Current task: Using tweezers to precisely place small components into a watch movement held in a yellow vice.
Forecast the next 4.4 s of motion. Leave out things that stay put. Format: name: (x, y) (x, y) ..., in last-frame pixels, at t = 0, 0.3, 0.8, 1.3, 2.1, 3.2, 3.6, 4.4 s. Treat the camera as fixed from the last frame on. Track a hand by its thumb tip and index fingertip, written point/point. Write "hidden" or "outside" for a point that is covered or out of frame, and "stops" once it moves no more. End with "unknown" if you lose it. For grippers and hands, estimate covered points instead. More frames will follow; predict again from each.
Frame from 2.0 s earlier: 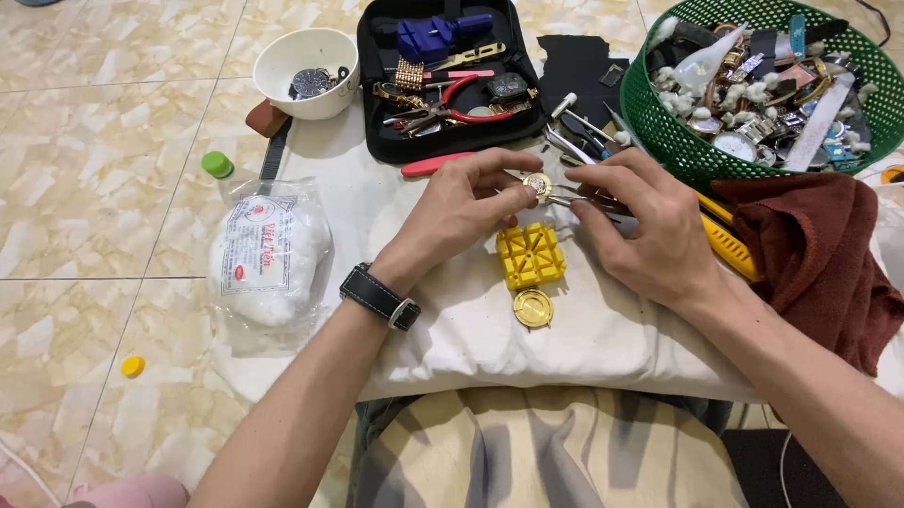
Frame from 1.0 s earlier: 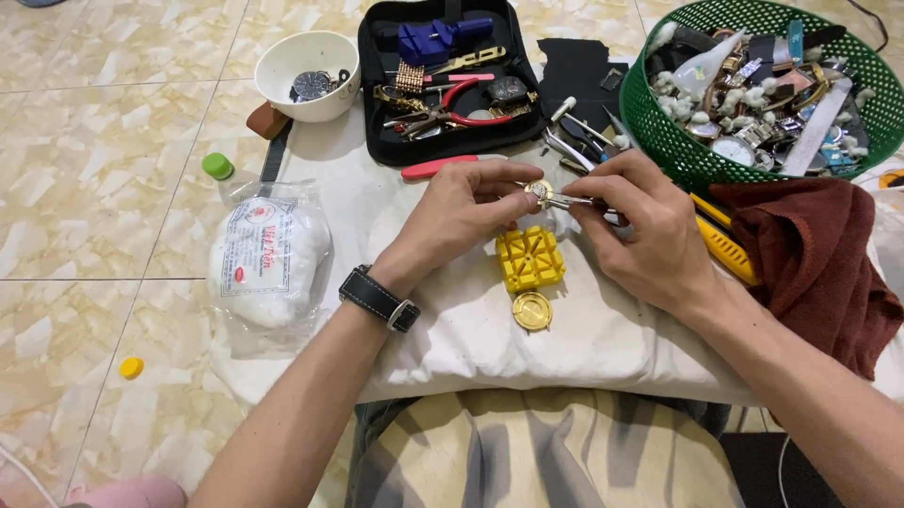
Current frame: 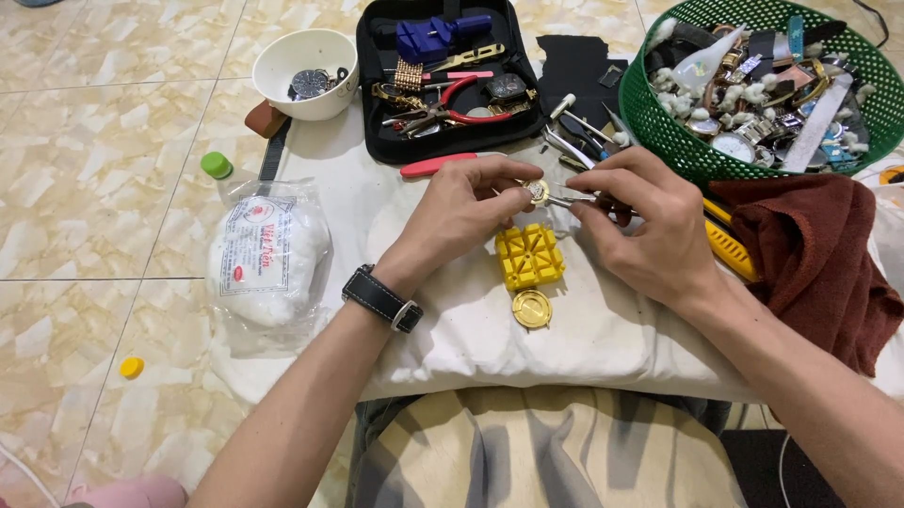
right hand: (576, 197)/(574, 179) (573, 202)/(565, 185) (574, 204)/(562, 188) (569, 210)/(554, 198) stops

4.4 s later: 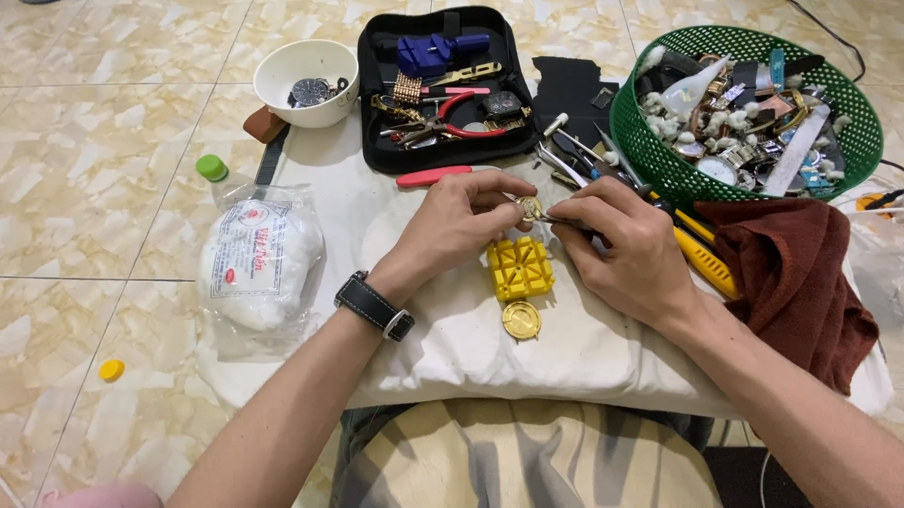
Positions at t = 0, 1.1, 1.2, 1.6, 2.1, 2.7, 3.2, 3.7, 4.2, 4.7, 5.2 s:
right hand: (562, 221)/(549, 209) (561, 224)/(554, 203) (563, 220)/(555, 200) (565, 220)/(554, 205) (568, 215)/(555, 204) (562, 217)/(554, 205) (560, 223)/(552, 212) (561, 216)/(556, 197) (565, 207)/(555, 194) (566, 206)/(561, 189) (567, 206)/(563, 189)

